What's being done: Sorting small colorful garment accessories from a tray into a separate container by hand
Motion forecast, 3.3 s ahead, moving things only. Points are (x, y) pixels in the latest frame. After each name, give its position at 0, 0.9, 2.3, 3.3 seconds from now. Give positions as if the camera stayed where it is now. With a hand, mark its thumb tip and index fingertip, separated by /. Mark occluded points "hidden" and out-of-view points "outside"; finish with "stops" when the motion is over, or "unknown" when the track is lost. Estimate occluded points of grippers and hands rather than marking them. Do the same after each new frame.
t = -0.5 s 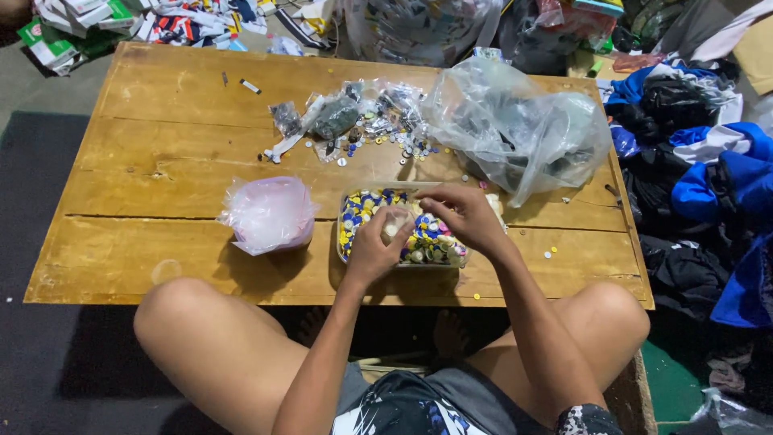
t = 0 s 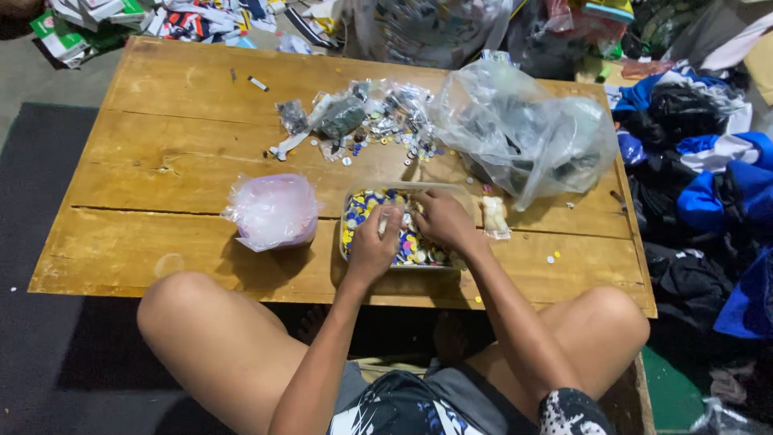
small clear plastic bag of cream buttons: (384, 224) (378, 222) (399, 227) (394, 227)
left hand: (400, 211)/(403, 217) (393, 210)/(395, 219) (409, 239)/(405, 220) (407, 224)/(406, 217)
right hand: (411, 216)/(411, 199) (438, 224)/(432, 211) (411, 211)/(405, 203) (423, 211)/(411, 203)

